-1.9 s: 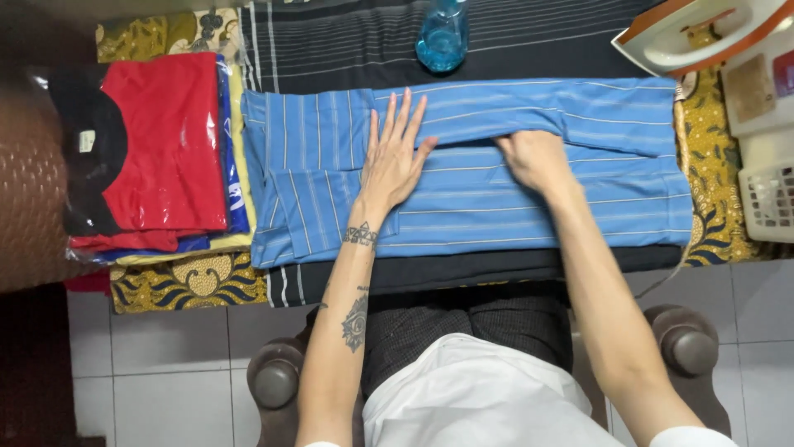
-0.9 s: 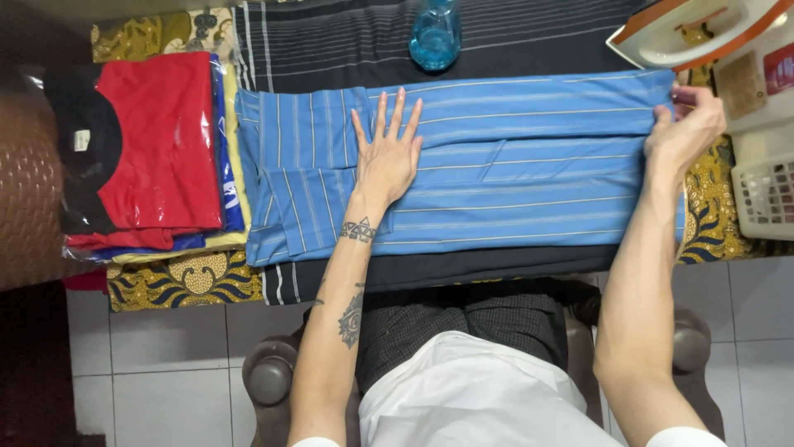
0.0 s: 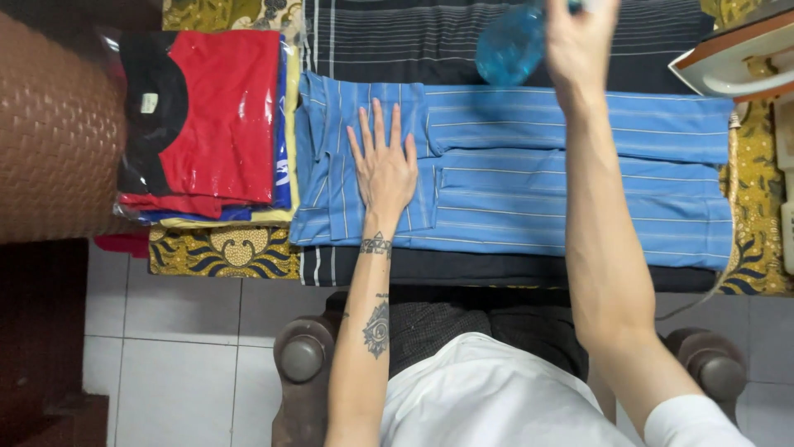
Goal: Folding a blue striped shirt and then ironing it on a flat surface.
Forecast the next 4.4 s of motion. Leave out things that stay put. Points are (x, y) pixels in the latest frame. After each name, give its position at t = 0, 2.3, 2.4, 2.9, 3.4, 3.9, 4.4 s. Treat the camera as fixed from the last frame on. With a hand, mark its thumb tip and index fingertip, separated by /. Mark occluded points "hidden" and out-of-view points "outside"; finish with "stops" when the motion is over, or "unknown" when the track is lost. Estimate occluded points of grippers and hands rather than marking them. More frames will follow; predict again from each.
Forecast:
orange and white iron: (744, 58) (744, 58) (744, 58) (769, 57) outside (552, 235) (549, 224)

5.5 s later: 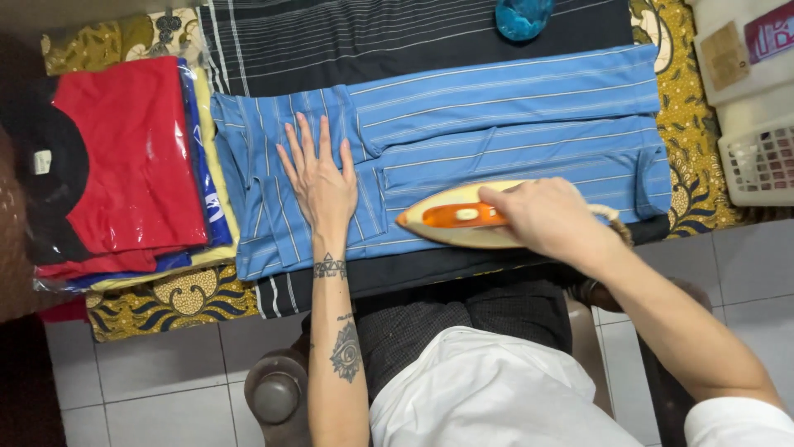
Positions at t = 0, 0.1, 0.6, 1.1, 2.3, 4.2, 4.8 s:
orange and white iron: (486, 215) (480, 215) (623, 188) (625, 117) (558, 123) hidden outside
right hand: (503, 220)/(497, 203) (495, 228)/(488, 206) (635, 193)/(661, 181) (629, 120)/(654, 108) (552, 96)/(588, 96) unknown

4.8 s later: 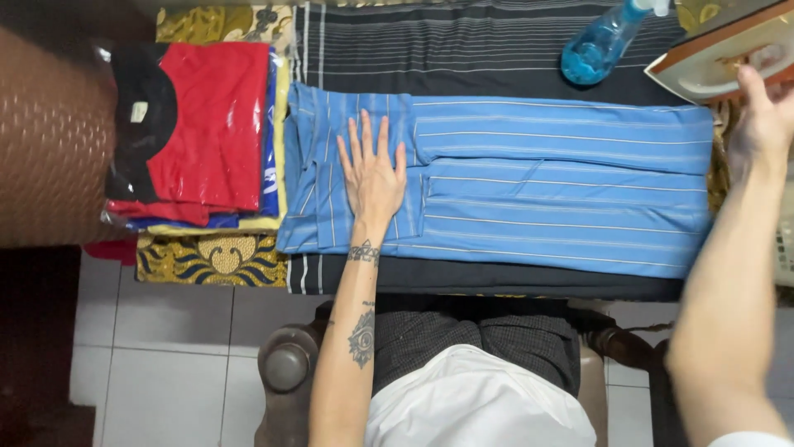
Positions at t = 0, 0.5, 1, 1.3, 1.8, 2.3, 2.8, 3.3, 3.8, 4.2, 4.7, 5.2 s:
blue striped polo shirt: (494, 179) (494, 179) (494, 179) (494, 179) (490, 182) (476, 184) (475, 186) (479, 186) (491, 181) (474, 178) (436, 177) (431, 175)
left hand: (402, 146)/(383, 115) (335, 173)/(322, 155) (339, 179)/(314, 153) (342, 178)/(311, 152) (485, 201)/(486, 180) (651, 275)/(689, 235) (679, 271)/(703, 230) (690, 255)/(709, 224) (703, 266)/(729, 211) (658, 234)/(666, 190) (496, 225)/(481, 208) (467, 214)/(450, 194)
right hand: (740, 69)/(773, 50) (578, 122)/(595, 105) (335, 159)/(325, 123) (350, 149)/(342, 114) (682, 211)/(698, 204) (691, 215)/(709, 216) (701, 175)/(712, 180) (696, 156)/(713, 159) (721, 145)/(735, 147) (663, 108)/(678, 106) (473, 146)/(482, 140) (489, 112)/(483, 97)

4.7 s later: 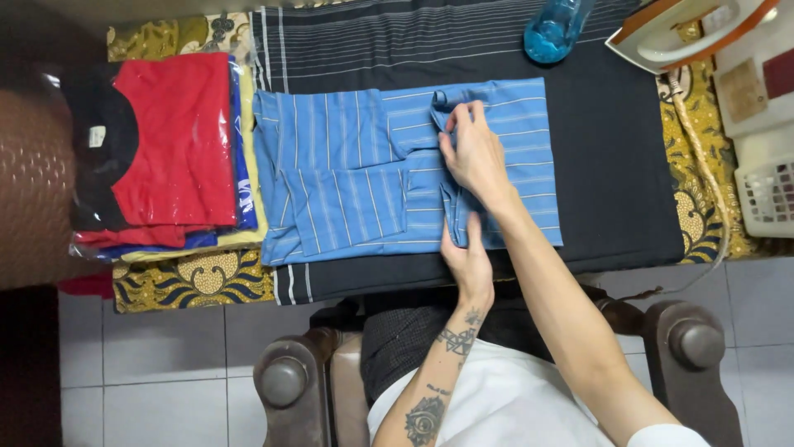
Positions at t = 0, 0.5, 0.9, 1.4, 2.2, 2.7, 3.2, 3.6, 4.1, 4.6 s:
blue striped polo shirt: (409, 170) (404, 169) (400, 172) (403, 169) (403, 169) (403, 169) (401, 170) (408, 166) (407, 163) (477, 166)
left hand: (473, 211)/(457, 196) (443, 203)/(425, 186) (449, 203)/(436, 177) (473, 144)/(459, 107) (480, 125)/(471, 93) (479, 140)/(466, 110) (482, 183)/(469, 154) (541, 247)/(527, 192) (540, 222)/(538, 197) (612, 245)/(620, 217)
right hand: (442, 135)/(450, 128) (454, 100)/(446, 85) (433, 108)/(432, 69) (493, 111)/(509, 79) (482, 123)/(488, 93) (495, 153)/(504, 115) (541, 138)/(554, 120) (528, 119)/(536, 128) (539, 110)/(537, 113) (619, 122)/(625, 128)

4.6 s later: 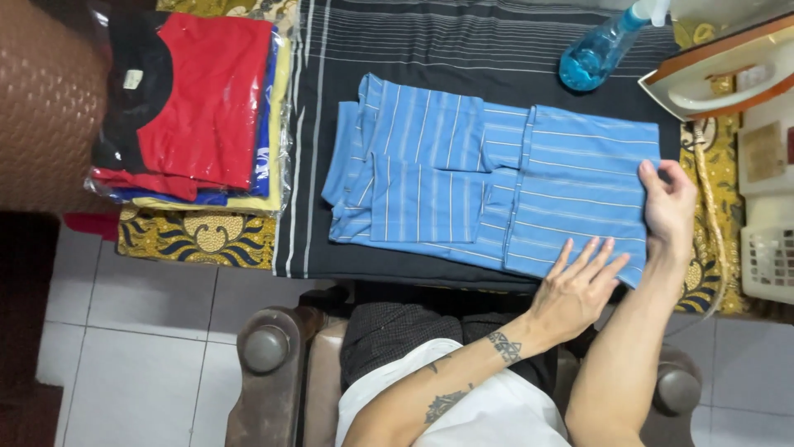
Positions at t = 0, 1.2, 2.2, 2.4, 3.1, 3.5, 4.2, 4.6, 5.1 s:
blue striped polo shirt: (494, 180) (479, 173) (403, 163) (404, 164) (404, 164) (408, 166) (516, 168) (500, 174) (504, 171)
left hand: (612, 281)/(625, 255) (532, 253)/(534, 212) (351, 220)/(308, 209) (394, 208)/(367, 184) (455, 203)/(431, 170) (389, 168)/(371, 143) (519, 206)/(552, 207) (513, 248)/(540, 253) (550, 244)/(526, 237)
right hand: (640, 164)/(644, 170) (600, 86)/(605, 93) (355, 130)/(361, 125) (431, 124)/(435, 118) (475, 148)/(500, 124) (460, 164)/(466, 155) (458, 143)/(481, 126) (429, 151)/(452, 138) (584, 174)/(597, 155)

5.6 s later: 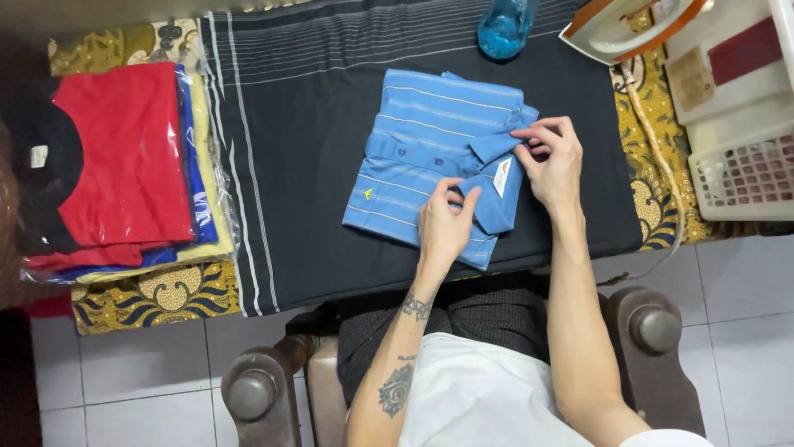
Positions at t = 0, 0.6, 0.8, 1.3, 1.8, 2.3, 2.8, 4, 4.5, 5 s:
blue striped polo shirt: (440, 164) (440, 165) (440, 165) (441, 167) (446, 167) (446, 163) (444, 161) (447, 159) (339, 110) (115, 150)
left hand: (472, 194)/(464, 189) (467, 192)/(464, 167) (468, 187)/(469, 171) (403, 146)/(391, 138) (380, 123)/(377, 120) (386, 105)/(385, 91) (395, 102)/(393, 66) (407, 122)/(399, 124) (292, 163)/(291, 150) (189, 179)/(183, 169)
right hand: (516, 147)/(514, 130) (532, 162)/(536, 155) (495, 218)/(500, 202) (526, 164)/(540, 161) (501, 125)/(520, 118) (513, 136)/(528, 137) (506, 138)/(528, 113) (493, 123)/(508, 133) (373, 54)/(358, 30) outside

